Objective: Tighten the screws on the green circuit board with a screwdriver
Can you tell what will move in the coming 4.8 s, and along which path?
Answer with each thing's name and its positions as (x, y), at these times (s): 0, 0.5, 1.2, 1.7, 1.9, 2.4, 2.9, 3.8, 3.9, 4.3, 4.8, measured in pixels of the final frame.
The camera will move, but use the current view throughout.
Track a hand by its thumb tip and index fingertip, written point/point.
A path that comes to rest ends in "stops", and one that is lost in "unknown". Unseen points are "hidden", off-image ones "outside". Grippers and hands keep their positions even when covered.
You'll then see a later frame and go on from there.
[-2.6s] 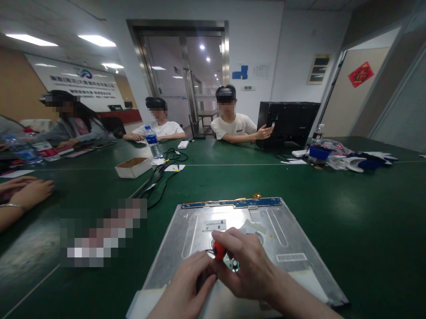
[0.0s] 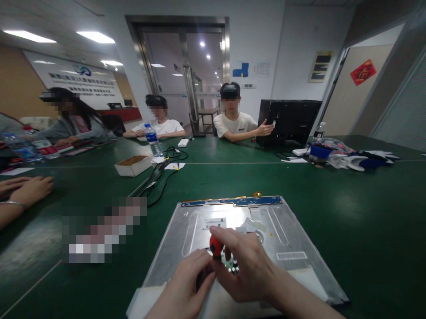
right hand: (217, 264)/(209, 231) (213, 267)/(207, 239) (217, 259)/(206, 236) (203, 258)/(214, 245) (216, 262)/(211, 252) (209, 260)/(214, 245) (214, 252)/(209, 242) (216, 251)/(214, 243) (216, 254)/(212, 243) (216, 254)/(209, 241) (203, 264)/(213, 244)

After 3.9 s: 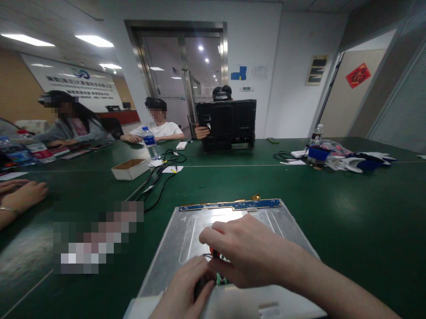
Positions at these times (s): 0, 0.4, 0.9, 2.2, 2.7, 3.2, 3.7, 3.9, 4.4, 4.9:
right hand: (214, 262)/(210, 250) (214, 261)/(207, 248) (200, 273)/(211, 250) (209, 263)/(210, 253) (204, 268)/(212, 249) (207, 266)/(211, 252) (204, 267)/(213, 255) (212, 257)/(210, 250) (215, 261)/(211, 249) (207, 267)/(215, 252)

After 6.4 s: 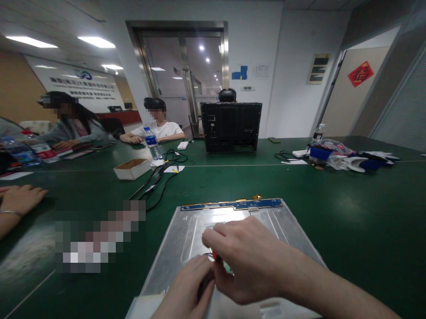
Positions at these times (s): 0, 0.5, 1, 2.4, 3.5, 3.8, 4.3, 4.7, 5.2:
right hand: (216, 269)/(212, 257) (212, 272)/(212, 257) (206, 274)/(211, 257) (214, 260)/(215, 254) (211, 270)/(214, 257) (215, 264)/(214, 253) (211, 266)/(213, 254) (210, 263)/(214, 252) (209, 259)/(216, 249)

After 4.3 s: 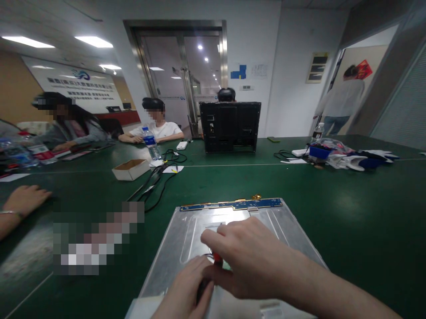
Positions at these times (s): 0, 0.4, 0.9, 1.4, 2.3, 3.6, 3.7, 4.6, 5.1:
right hand: (210, 268)/(212, 256) (209, 265)/(213, 253) (208, 261)/(215, 250) (210, 260)/(214, 252) (215, 263)/(213, 254) (210, 263)/(213, 254) (216, 263)/(212, 252) (212, 258)/(210, 249) (212, 260)/(213, 251)

